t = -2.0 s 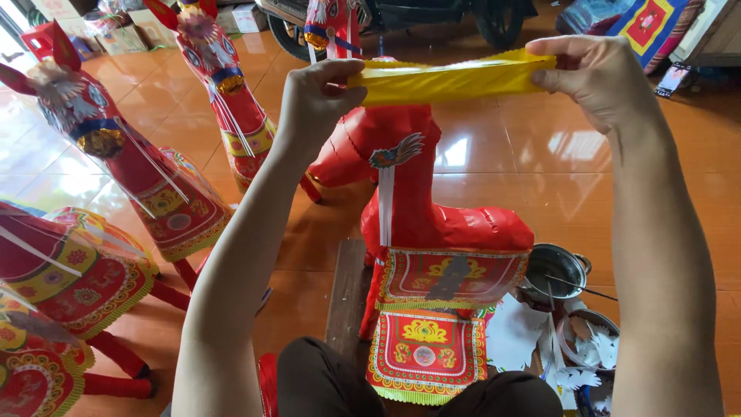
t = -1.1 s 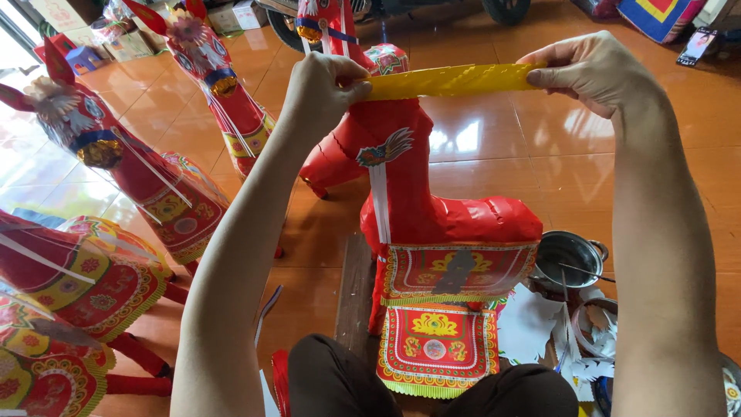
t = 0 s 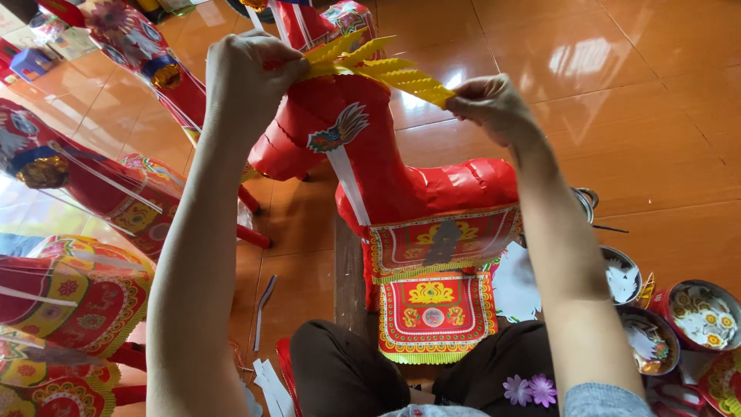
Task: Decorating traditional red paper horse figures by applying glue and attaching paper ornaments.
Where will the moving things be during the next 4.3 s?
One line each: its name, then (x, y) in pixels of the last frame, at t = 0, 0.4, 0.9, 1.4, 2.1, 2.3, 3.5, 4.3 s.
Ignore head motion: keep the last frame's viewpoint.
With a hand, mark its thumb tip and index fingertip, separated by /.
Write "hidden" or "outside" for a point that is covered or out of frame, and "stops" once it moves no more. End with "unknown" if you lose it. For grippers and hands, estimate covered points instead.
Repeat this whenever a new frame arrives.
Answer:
right hand: (448, 103)/(447, 102) (433, 127)/(433, 118) (405, 144)/(402, 133) (400, 148)/(396, 136) (412, 133)/(414, 105) (401, 107)/(418, 66) (400, 153)/(407, 120) (425, 226)/(415, 218)

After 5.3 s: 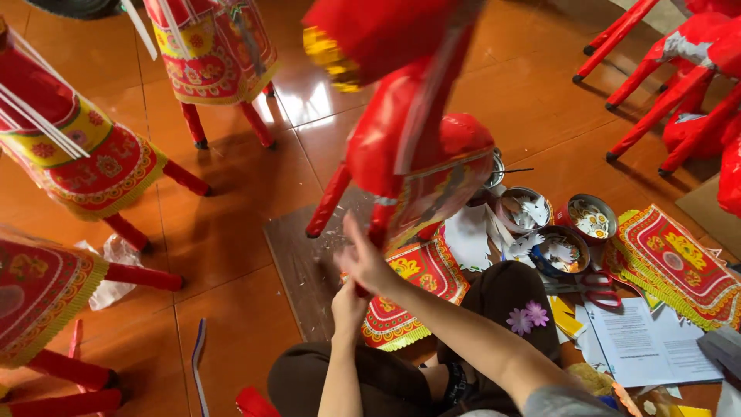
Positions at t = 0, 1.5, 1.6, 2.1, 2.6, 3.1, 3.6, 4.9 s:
red paper horse figure: (415, 125) (368, 179) (365, 179) (367, 186) (352, 178) (348, 168) (365, 159) (373, 167)
yellow fringed paper mane: hidden hidden hidden hidden (307, 91) (293, 72) (344, 10) (369, 82)
thin glue brush: (487, 185) (487, 185) (487, 185) (487, 185) (487, 178) (475, 186) (487, 132) (427, 213)
left hand: (371, 294)/(360, 283) (340, 293)/(325, 288) (337, 291)/(324, 288) (344, 295)/(329, 293) (343, 296)/(327, 300) (336, 302)/(321, 298) (339, 292)/(322, 278) (341, 289)/(324, 286)
right hand: (338, 259)/(347, 221) (409, 198)/(416, 179) (409, 196)/(415, 180) (428, 216)/(427, 182) (491, 188)/(488, 187) (482, 202)/(480, 200) (491, 177)/(488, 169) (429, 246)/(433, 239)

